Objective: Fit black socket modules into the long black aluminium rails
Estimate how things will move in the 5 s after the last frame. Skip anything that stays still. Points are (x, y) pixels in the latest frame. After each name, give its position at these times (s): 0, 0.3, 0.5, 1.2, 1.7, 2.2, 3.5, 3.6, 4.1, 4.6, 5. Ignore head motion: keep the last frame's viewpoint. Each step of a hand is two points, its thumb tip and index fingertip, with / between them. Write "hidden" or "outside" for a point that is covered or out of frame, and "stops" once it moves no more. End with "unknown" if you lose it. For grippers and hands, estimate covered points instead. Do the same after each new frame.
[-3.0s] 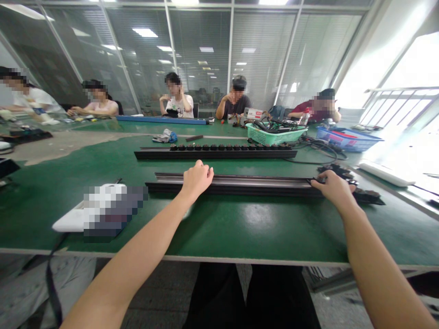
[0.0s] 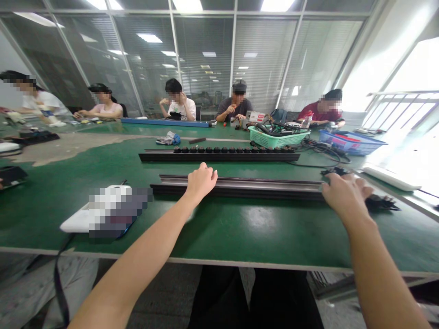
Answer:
black socket module: hidden hidden hidden (216, 178) (222, 179) (224, 180) (230, 180) (231, 180) (233, 180) (237, 180) (242, 179)
left hand: (216, 172)/(211, 178) (218, 171)/(212, 176) (208, 164)/(203, 169) (211, 168)/(206, 174) (213, 169)/(208, 175) (214, 170)/(210, 175) stops
right hand: (323, 182)/(323, 180) (242, 182)/(242, 180) (207, 184)/(210, 179) (213, 182)/(216, 178) (218, 183)/(221, 179) (219, 183)/(222, 179) (226, 183)/(227, 180) (226, 183)/(228, 180) (229, 183)/(230, 180) (233, 183)/(235, 180) (237, 183)/(239, 180)

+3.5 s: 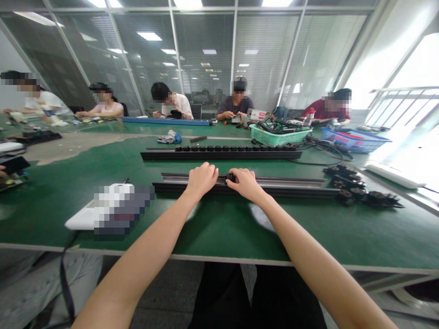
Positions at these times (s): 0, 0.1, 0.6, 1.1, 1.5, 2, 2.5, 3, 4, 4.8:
black socket module: (232, 177) (233, 177) (234, 177) (239, 177) (243, 177) (248, 177) (253, 178) (264, 178) (271, 178) (286, 177)
right hand: (227, 181)/(229, 178) (228, 181)/(230, 178) (231, 181)/(232, 178) (234, 181)/(236, 178) (238, 181)/(240, 177) (244, 183)/(245, 178) (249, 182)/(250, 178) (260, 182)/(259, 178) (265, 180)/(267, 178) (280, 181)/(281, 179)

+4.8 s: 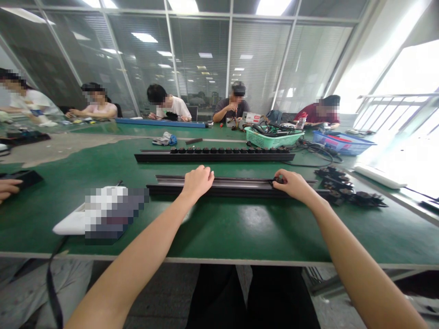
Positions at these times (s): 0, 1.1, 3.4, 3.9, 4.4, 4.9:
black socket module: (280, 179) (316, 181) hidden hidden hidden hidden
right hand: (274, 183)/(275, 180) (307, 183)/(309, 182) unknown

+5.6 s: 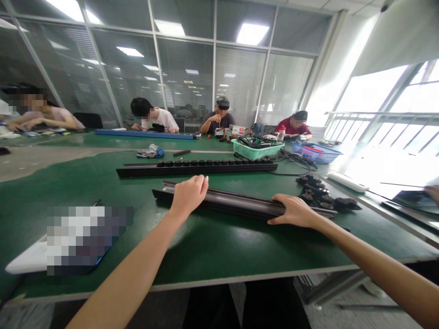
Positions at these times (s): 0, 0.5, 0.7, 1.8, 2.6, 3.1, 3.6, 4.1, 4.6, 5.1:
empty black aluminium rail: (237, 205) (297, 193) (308, 190) (294, 194) (298, 196) (301, 190) (290, 175) (269, 162) stops
left hand: (206, 180)/(201, 188) (208, 180)/(203, 187) (208, 181)/(203, 187) (208, 183)/(205, 190) (209, 185)/(206, 192) (207, 186)/(203, 191) (213, 194)/(209, 199) stops
right hand: (269, 221)/(272, 206) (301, 204)/(311, 203) (309, 196)/(322, 204) (288, 187)/(300, 188) (290, 196)/(303, 195) (301, 199)/(314, 198) (274, 185)/(287, 178) (222, 174)/(218, 164) (218, 176)/(217, 166) (214, 186)/(217, 175)

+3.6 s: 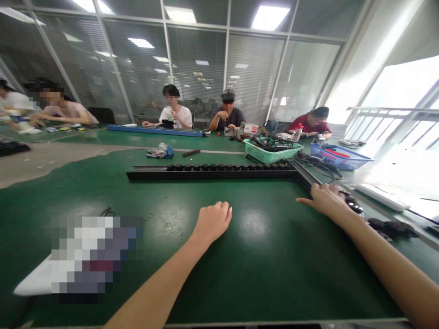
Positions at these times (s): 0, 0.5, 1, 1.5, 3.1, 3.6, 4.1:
empty black aluminium rail: (324, 195) (301, 180) (301, 180) (301, 180) (352, 213) (334, 201) (313, 187)
black rail filled with sockets: (218, 172) (219, 172) (219, 175) (215, 183) (226, 200) (227, 200) (223, 204)
left hand: (229, 209)/(224, 214) (227, 212)/(222, 217) (226, 212)/(221, 216) (227, 211)/(222, 215) (242, 212)/(241, 190) (247, 213)/(240, 194) (235, 198)/(225, 184)
right hand: (296, 198)/(311, 190) (235, 179)/(230, 167) (231, 183)/(230, 170) (228, 195)/(231, 182) (380, 277)/(404, 255) unknown

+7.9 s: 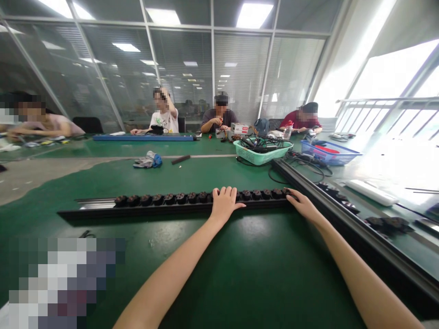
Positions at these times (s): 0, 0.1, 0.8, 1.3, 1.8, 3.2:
left hand: (245, 205)/(234, 192) (248, 205)/(237, 192) (232, 203)/(224, 190) (224, 207)/(222, 193) (226, 205)/(224, 192) (198, 193)/(187, 192)
right hand: (286, 196)/(283, 189) (289, 196)/(286, 189) (290, 195)/(292, 190) (292, 198)/(296, 195) (290, 193)/(293, 192) (285, 189)/(288, 188)

